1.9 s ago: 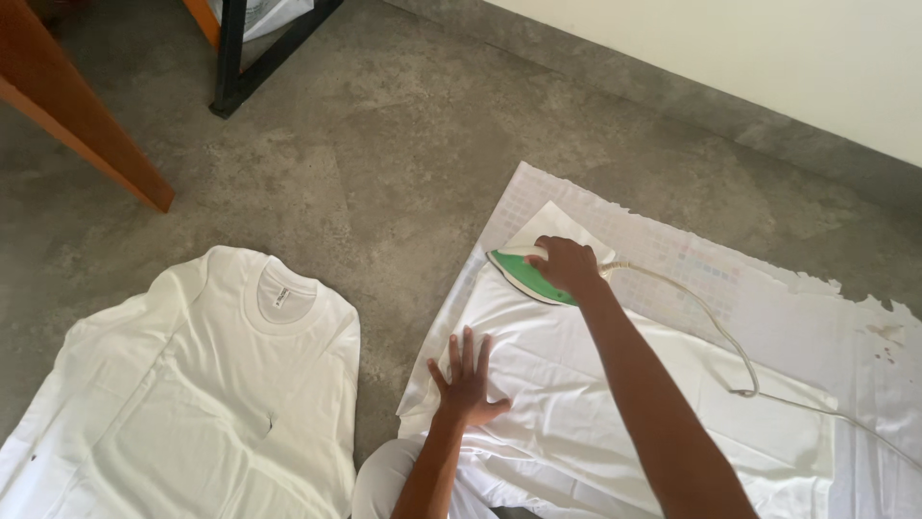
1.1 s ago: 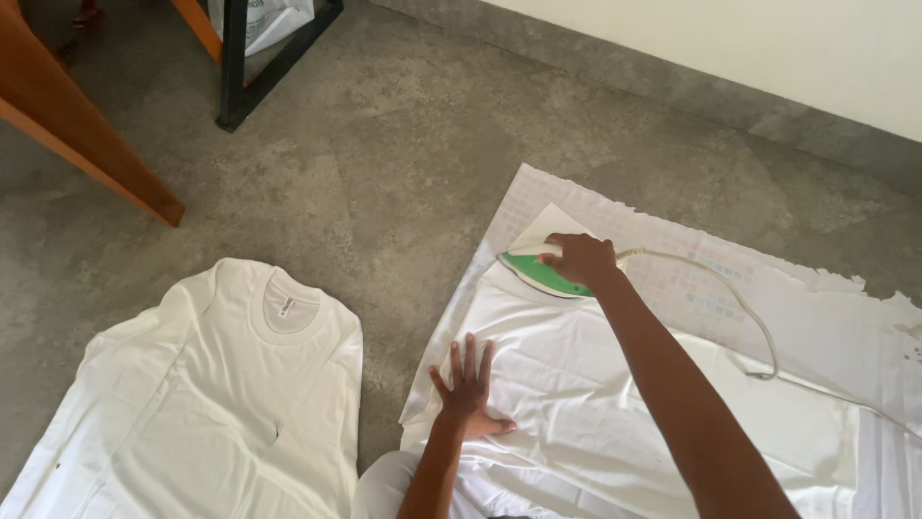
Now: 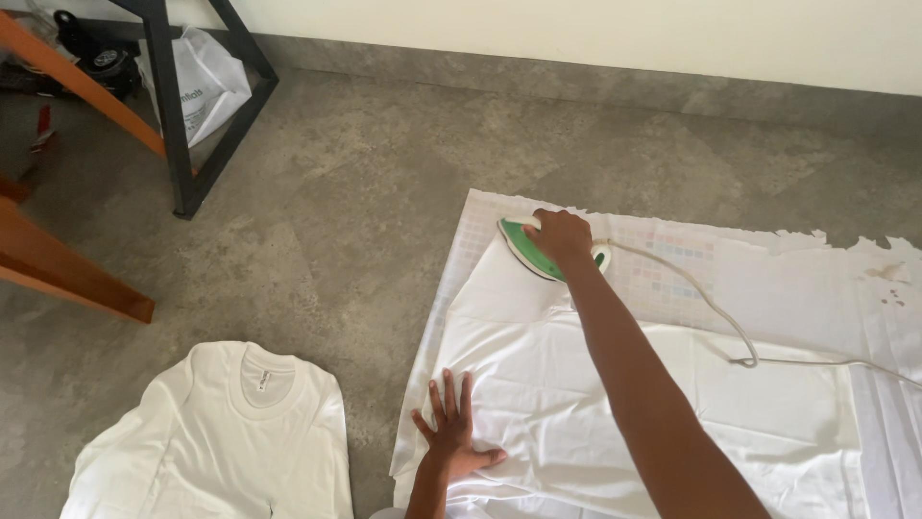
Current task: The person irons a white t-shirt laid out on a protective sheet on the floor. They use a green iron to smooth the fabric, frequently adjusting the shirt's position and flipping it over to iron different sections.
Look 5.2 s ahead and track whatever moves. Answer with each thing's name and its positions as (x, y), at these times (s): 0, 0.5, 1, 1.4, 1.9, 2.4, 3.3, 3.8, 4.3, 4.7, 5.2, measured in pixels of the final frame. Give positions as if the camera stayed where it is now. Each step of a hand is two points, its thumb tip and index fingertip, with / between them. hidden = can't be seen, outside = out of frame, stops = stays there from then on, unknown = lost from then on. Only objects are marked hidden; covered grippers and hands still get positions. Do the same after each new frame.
green and white iron: (547, 248) (563, 240) (645, 266) (741, 412) (706, 417) (780, 433) (816, 425) (737, 444) (697, 439) (629, 408) (643, 369)
left hand: (504, 459)/(465, 376) (505, 459)/(464, 376) (504, 456)/(465, 374) (503, 457)/(464, 374) (514, 443)/(490, 387) (525, 464)/(462, 408) (528, 469)/(467, 412) (529, 471)/(468, 413) (531, 471)/(469, 414) stops
right hand: (528, 227)/(537, 223) (544, 216)/(557, 211) (632, 252)/(643, 236) (721, 398)/(731, 382) (685, 405)/(690, 385) (763, 418)/(753, 398) (799, 407)/(792, 389) (719, 427)/(713, 409) (682, 428)/(675, 409) (614, 397)/(609, 378) (632, 348)/(635, 337)

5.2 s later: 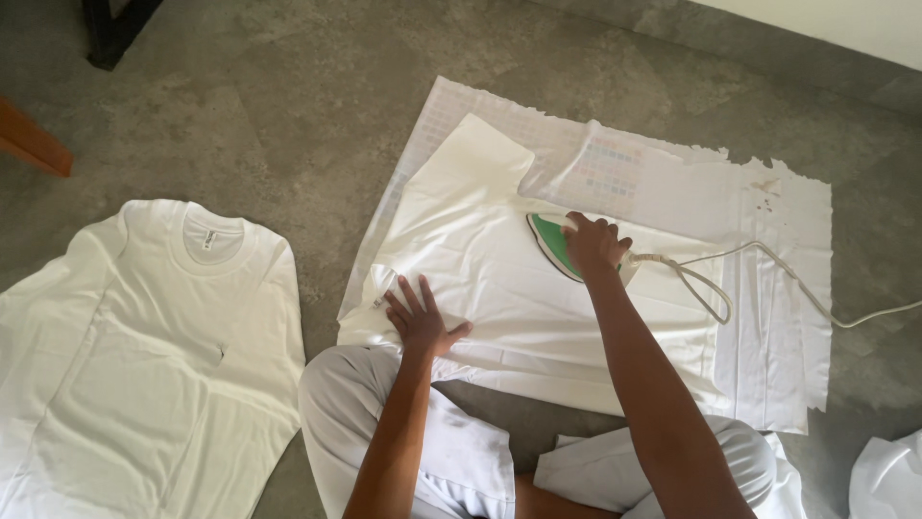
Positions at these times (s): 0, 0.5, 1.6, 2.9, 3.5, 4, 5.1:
green and white iron: (572, 245) (463, 257) (454, 241) (443, 237) (657, 302) (607, 288) (564, 301)
left hand: (474, 325)/(421, 279) (473, 327)/(420, 278) (469, 327)/(422, 278) (361, 254)/(357, 249) (358, 256)/(349, 249) (456, 312)/(439, 255) (457, 308)/(439, 249)
right hand: (565, 226)/(569, 219) (448, 252)/(445, 237) (438, 235)/(438, 218) (425, 228)/(424, 214) (644, 292)/(646, 275) (589, 281)/(592, 266) (540, 296)/(554, 286)

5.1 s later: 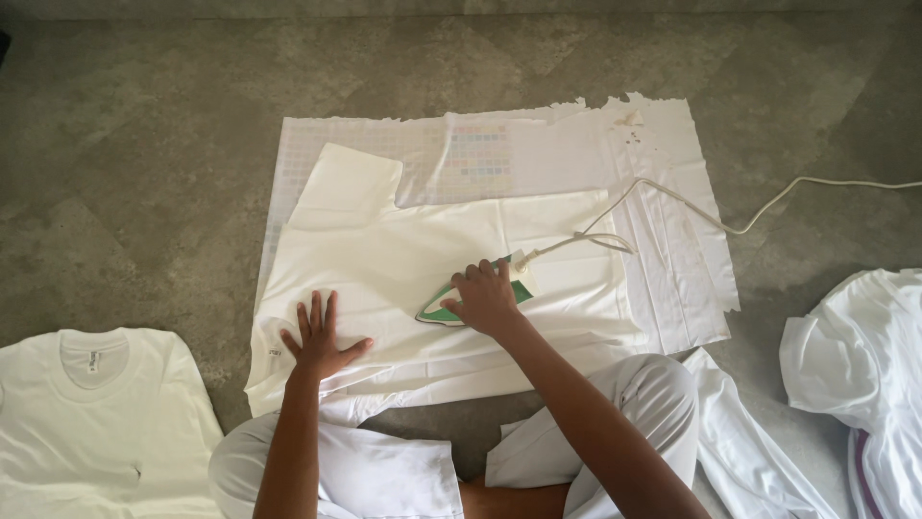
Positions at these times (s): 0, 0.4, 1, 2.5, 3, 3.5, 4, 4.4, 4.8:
green and white iron: (470, 298) (563, 271) (466, 299) (553, 283) (585, 267) (586, 266) (590, 273) (598, 277) (606, 269)
white short-sleeved t-shirt: (439, 291) (439, 291) (439, 291) (439, 291) (449, 292) (445, 288) (423, 255) (415, 259) (421, 247)
left hand: (370, 342)/(334, 291) (370, 343)/(334, 292) (369, 343)/(333, 292) (368, 344)/(333, 292) (302, 282)/(277, 273) (269, 202)/(254, 198) (410, 213)/(406, 188) (522, 232)/(519, 228) (531, 158)/(531, 160)
right hand: (445, 302)/(457, 288) (538, 268)/(556, 251) (439, 306)/(458, 283) (531, 285)/(549, 267) (564, 257)/(587, 250) (574, 261)/(593, 253) (582, 278)/(596, 264) (586, 287)/(601, 275) (594, 282)/(611, 268)

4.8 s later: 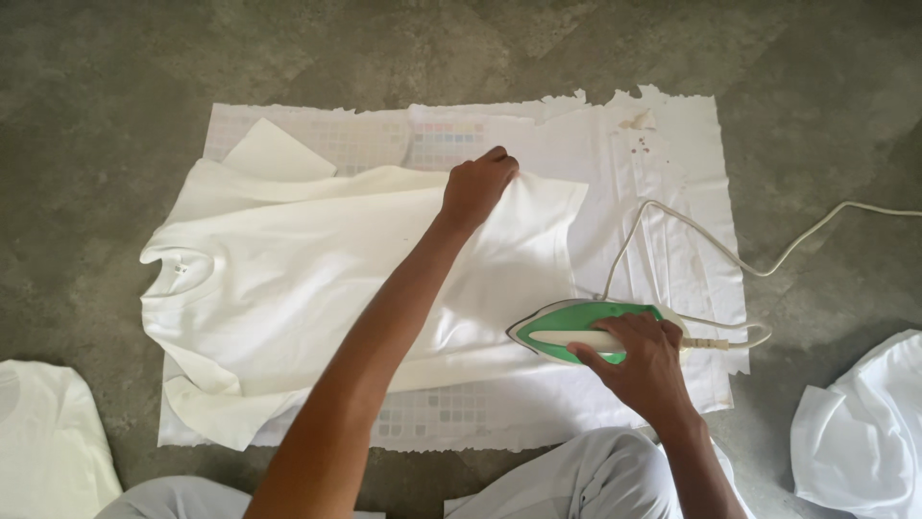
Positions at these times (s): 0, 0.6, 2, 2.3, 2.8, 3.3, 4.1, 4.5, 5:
green and white iron: (588, 334) (643, 308) (539, 279) (441, 343) (526, 272) (395, 301) (305, 300) (291, 323) (421, 328)
white short-sleeved t-shirt: (367, 281) (371, 286) (363, 307) (363, 307) (363, 307) (363, 307) (377, 297) (371, 301) (371, 301)
left hand: (509, 173)/(510, 175) (531, 361)/(523, 334) (242, 376)/(203, 345) (251, 385)/(191, 347) (248, 386)/(185, 348) (248, 383)/(184, 350) (231, 321)/(223, 302) (230, 328)/(208, 293) (243, 330)/(214, 292)
right hand: (571, 351)/(595, 331) (624, 300)/(658, 290) (512, 250)/(554, 254) (411, 354)/(430, 323) (496, 264)/(525, 249) (366, 297)/(399, 266) (292, 297)/(292, 277) (275, 326)/(278, 303) (408, 334)/(409, 314)

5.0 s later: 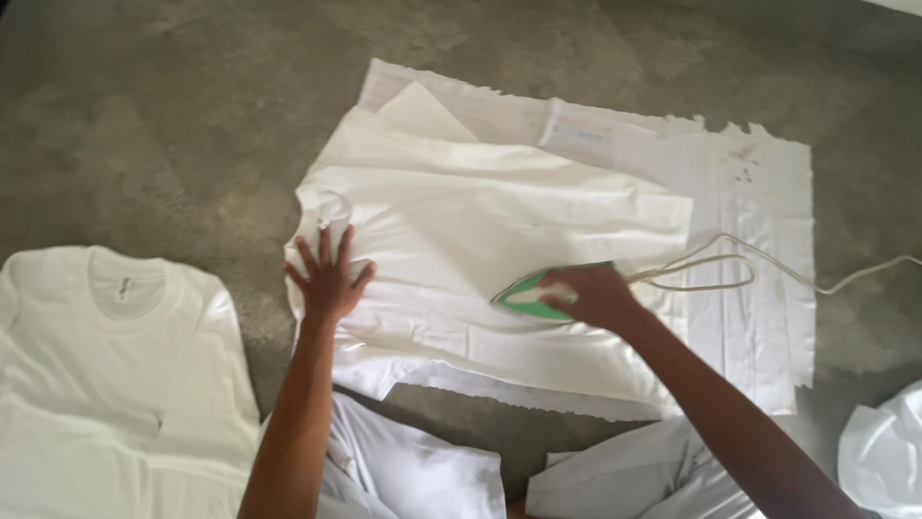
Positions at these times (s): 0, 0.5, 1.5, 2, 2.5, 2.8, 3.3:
green and white iron: (556, 294) (615, 342) (579, 328) (570, 344) (619, 329) (618, 338) (638, 322)
left hand: (372, 269)/(350, 229) (367, 266)/(344, 228) (489, 368)/(471, 300) (490, 369)/(471, 301) (487, 377)/(433, 311) (484, 390)/(432, 311) (485, 389)/(434, 313)
right hand: (544, 297)/(544, 281) (600, 357)/(611, 341) (550, 330)/(583, 322) (541, 349)/(575, 334) (592, 310)/(622, 316) (590, 321)/(623, 322) (615, 296)/(645, 301)

